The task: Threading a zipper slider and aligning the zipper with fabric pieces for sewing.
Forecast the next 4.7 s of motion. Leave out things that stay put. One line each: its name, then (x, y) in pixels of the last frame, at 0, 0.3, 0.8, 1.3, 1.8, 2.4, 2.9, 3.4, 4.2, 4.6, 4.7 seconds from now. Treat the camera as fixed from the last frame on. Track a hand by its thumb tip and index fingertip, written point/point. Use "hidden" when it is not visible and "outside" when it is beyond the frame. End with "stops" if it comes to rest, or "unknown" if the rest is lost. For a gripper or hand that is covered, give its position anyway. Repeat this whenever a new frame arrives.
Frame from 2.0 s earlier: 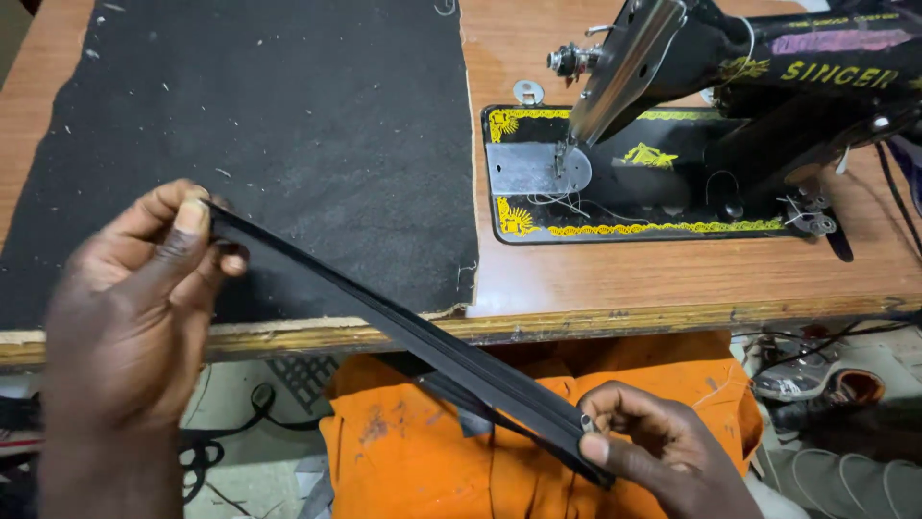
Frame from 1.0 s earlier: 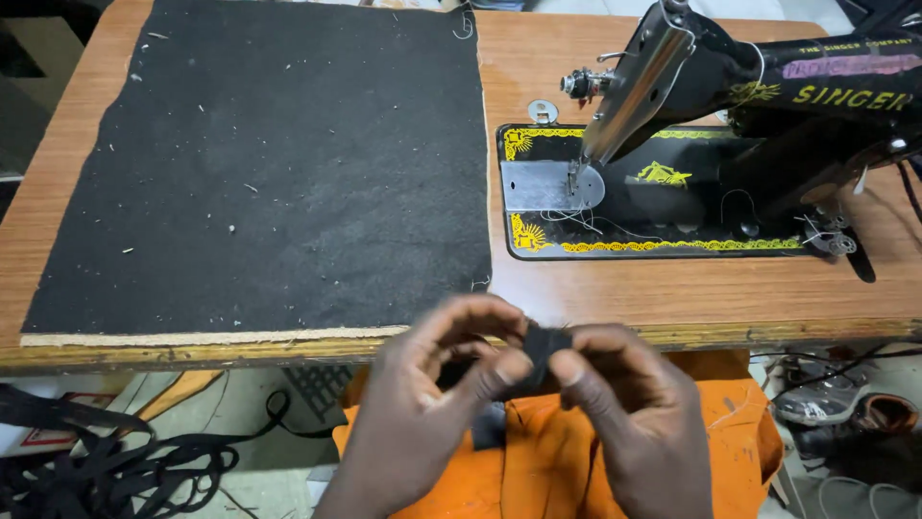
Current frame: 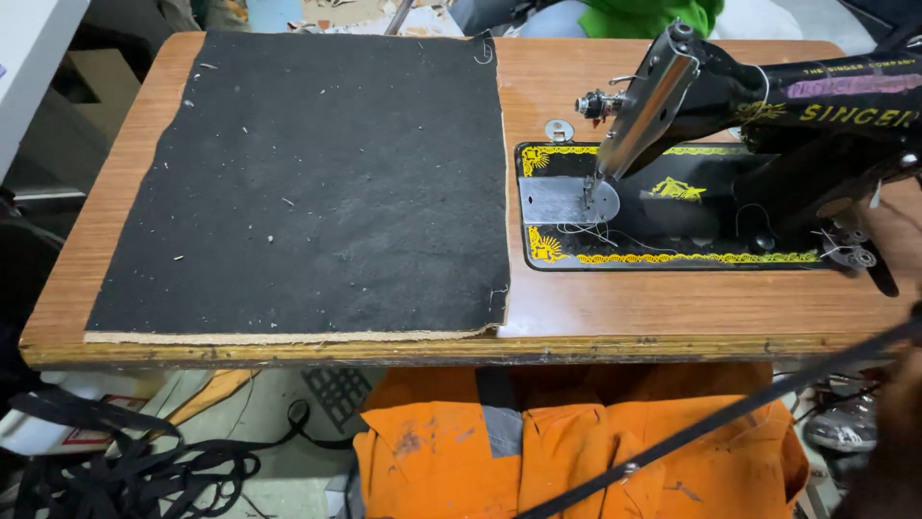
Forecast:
black zipper: (677, 440) (644, 481) (626, 396) (595, 419) (610, 408) (608, 384) (548, 486) (601, 435) (589, 435) (604, 440) (602, 441)
black and beige fabric piece: (320, 185) (320, 185) (329, 191) (342, 217) (341, 234) (314, 290) (302, 313) (317, 314) (325, 306) stops
left hand: (429, 490)/(430, 491) (425, 449)/(427, 444) (502, 291)/(493, 273) (358, 324)/(343, 308) (546, 265)/(518, 247) (458, 399)/(455, 408) (527, 314)/(515, 309) (552, 311)/(555, 310) (565, 327)/(570, 329) (572, 330)/(580, 337) (571, 332)/(580, 337)
right hand: (909, 311)/(886, 300) (859, 291)/(838, 300) (622, 345)/(624, 320) (580, 338)/(565, 324) (603, 326)/(617, 294) (615, 302)/(616, 301) (543, 319)/(554, 315) (585, 375)/(606, 327) (591, 337)/(598, 326) (590, 342)/(593, 335) (588, 344)/(597, 335)

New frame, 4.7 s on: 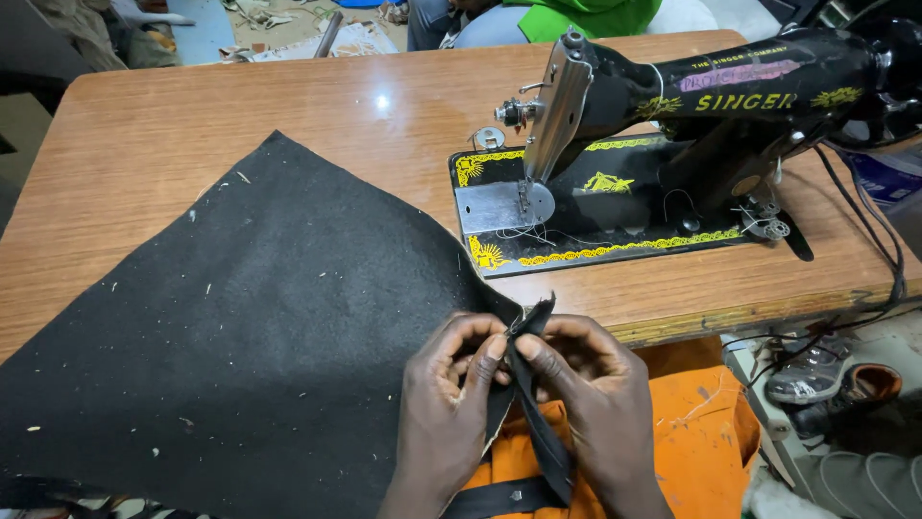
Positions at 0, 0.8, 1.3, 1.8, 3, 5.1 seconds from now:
black zipper: (545, 440) (537, 450) (527, 453) (526, 454) (569, 454) (585, 437)
black and beige fabric piece: (252, 346) (257, 346) (257, 348) (255, 352) (280, 355) (305, 322)
left hand: (501, 337)/(513, 340) (507, 345)/(508, 335) (503, 349)/(507, 339) (507, 353)/(513, 340) (224, 269)/(174, 253) (1, 242)/(17, 243)
right hand: (525, 345)/(534, 334) (517, 363)/(524, 335) (520, 356)/(522, 337) (520, 353)/(529, 341) (551, 343)/(548, 334) (598, 313)/(605, 298)

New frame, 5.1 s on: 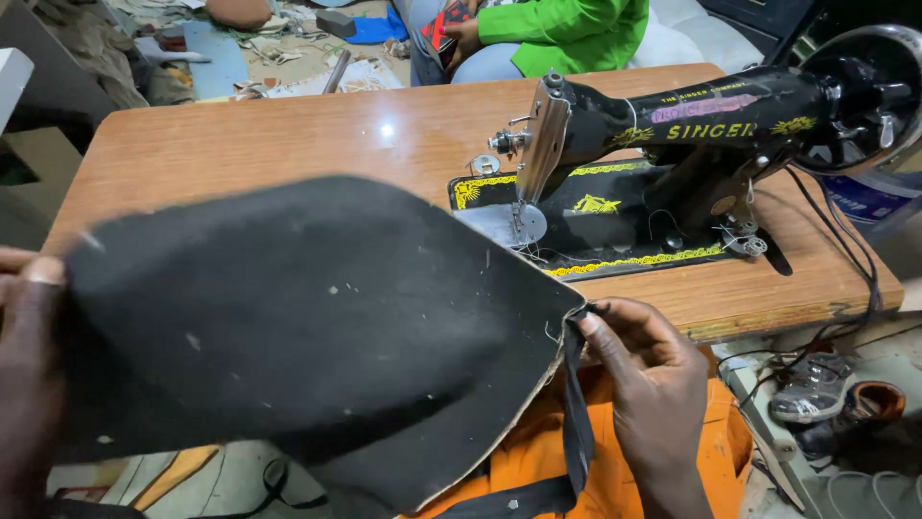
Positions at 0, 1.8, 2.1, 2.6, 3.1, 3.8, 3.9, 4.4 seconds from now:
black zipper: (576, 440) (586, 368) (573, 459) (562, 478) (557, 482) (553, 496) (553, 496) (550, 473)
black and beige fabric piece: (317, 332) (340, 362) (325, 404) (340, 479) stops
left hand: (51, 261)/(62, 262) (566, 429)/(564, 410) (539, 458)/(533, 424) (532, 469)/(529, 450) (530, 481)/(527, 465) (519, 483)/(510, 489) (523, 485)/(510, 488) (520, 462)/(507, 473)
right hand: (586, 323)/(593, 310) (563, 373)/(565, 370) (560, 431)/(551, 432) (550, 451)/(538, 445) (536, 457)/(561, 432) (522, 469)/(567, 440) (520, 470)/(555, 444) outside/(537, 439)

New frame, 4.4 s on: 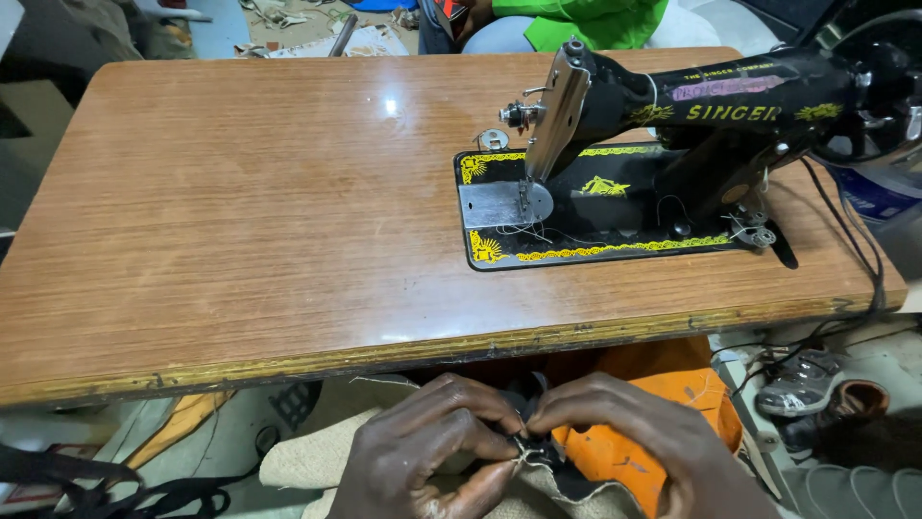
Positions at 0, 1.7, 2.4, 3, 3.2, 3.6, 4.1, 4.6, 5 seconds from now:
black and beige fabric piece: (329, 454) hidden (475, 333) (488, 334) (493, 337) (487, 343) (495, 332) (534, 371) (573, 410)
left hand: (520, 446)/(507, 456) (283, 447)/(347, 391) (499, 234)/(503, 226) (499, 245)/(504, 241) (500, 244)/(504, 242) (506, 242)/(512, 242) (517, 273)/(526, 280) (554, 378)/(560, 363) (579, 351)/(592, 345)
right hand: outside/(537, 424) (208, 514)/outside (526, 222)/(519, 211) (538, 258)/(531, 231) (581, 224)/(581, 209) (512, 264)/(515, 251) (541, 286)/(542, 282) (606, 399)/(579, 350) (615, 359)/(609, 359)

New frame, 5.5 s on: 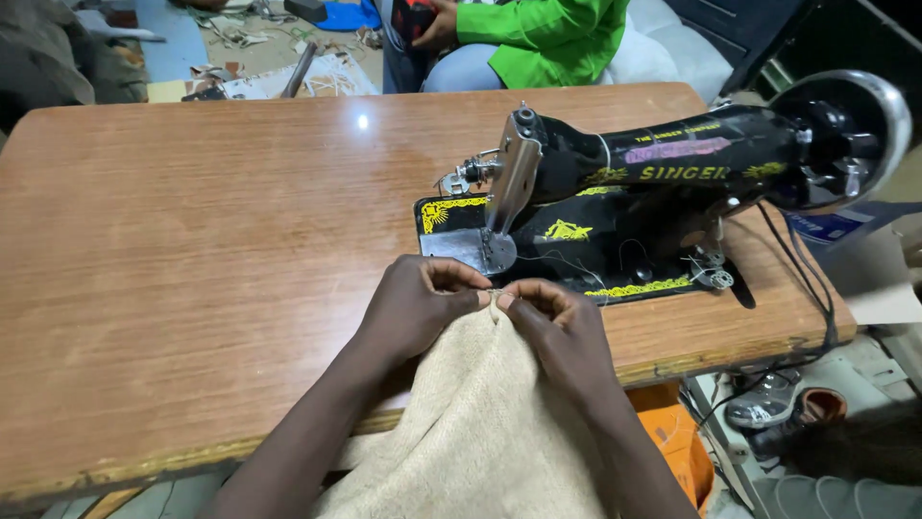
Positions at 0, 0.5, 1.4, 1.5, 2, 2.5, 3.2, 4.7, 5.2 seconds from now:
black and beige fabric piece: (475, 425) (468, 389) (471, 390) (470, 392) (461, 386) (458, 390) (463, 392) (495, 368) (493, 368)
left hand: (484, 306)/(488, 290) (480, 268)/(458, 256) (476, 256)/(464, 232) (478, 254)/(466, 232) (479, 249)/(470, 232) (478, 246)/(476, 236) (480, 249)/(477, 237) (479, 269)/(481, 265) (484, 265)/(485, 259)
right hand: (499, 299)/(496, 297) (491, 263)/(497, 262) (503, 261)/(502, 254) (506, 263)/(506, 262) (497, 238)/(511, 254) (503, 246)/(512, 256) (504, 244)/(515, 256) (510, 178)/(511, 187) (505, 189)/(501, 202)

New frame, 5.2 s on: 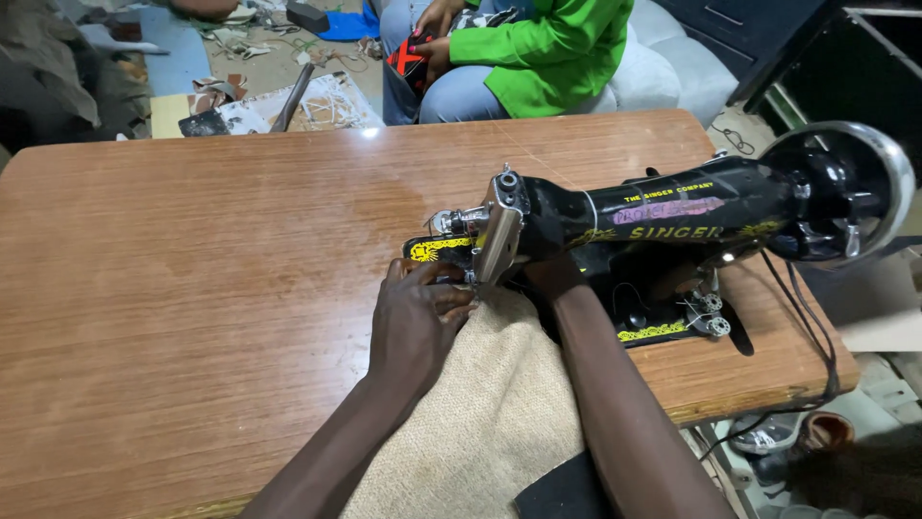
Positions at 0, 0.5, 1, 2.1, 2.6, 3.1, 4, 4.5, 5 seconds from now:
black and beige fabric piece: (483, 418) (501, 428) (480, 443) (471, 446) (473, 443) (461, 444) (445, 442) (438, 458) (434, 460)
left hand: (475, 310)/(476, 303) (466, 317)/(470, 311) (472, 305)/(474, 302) (470, 310)/(470, 300) (470, 311)/(471, 303) (469, 304)/(471, 304) (468, 303)/(468, 297) (472, 306)/(468, 290) (443, 278)/(440, 281)
right hand: (497, 229)/(493, 241) (804, 247)/(804, 249) (914, 170)/(887, 179) (532, 322)/(534, 310) (622, 342)/(627, 329) (526, 319)/(537, 312) (423, 357)/(425, 355) (390, 404)/(391, 395) (394, 406)/(396, 401)

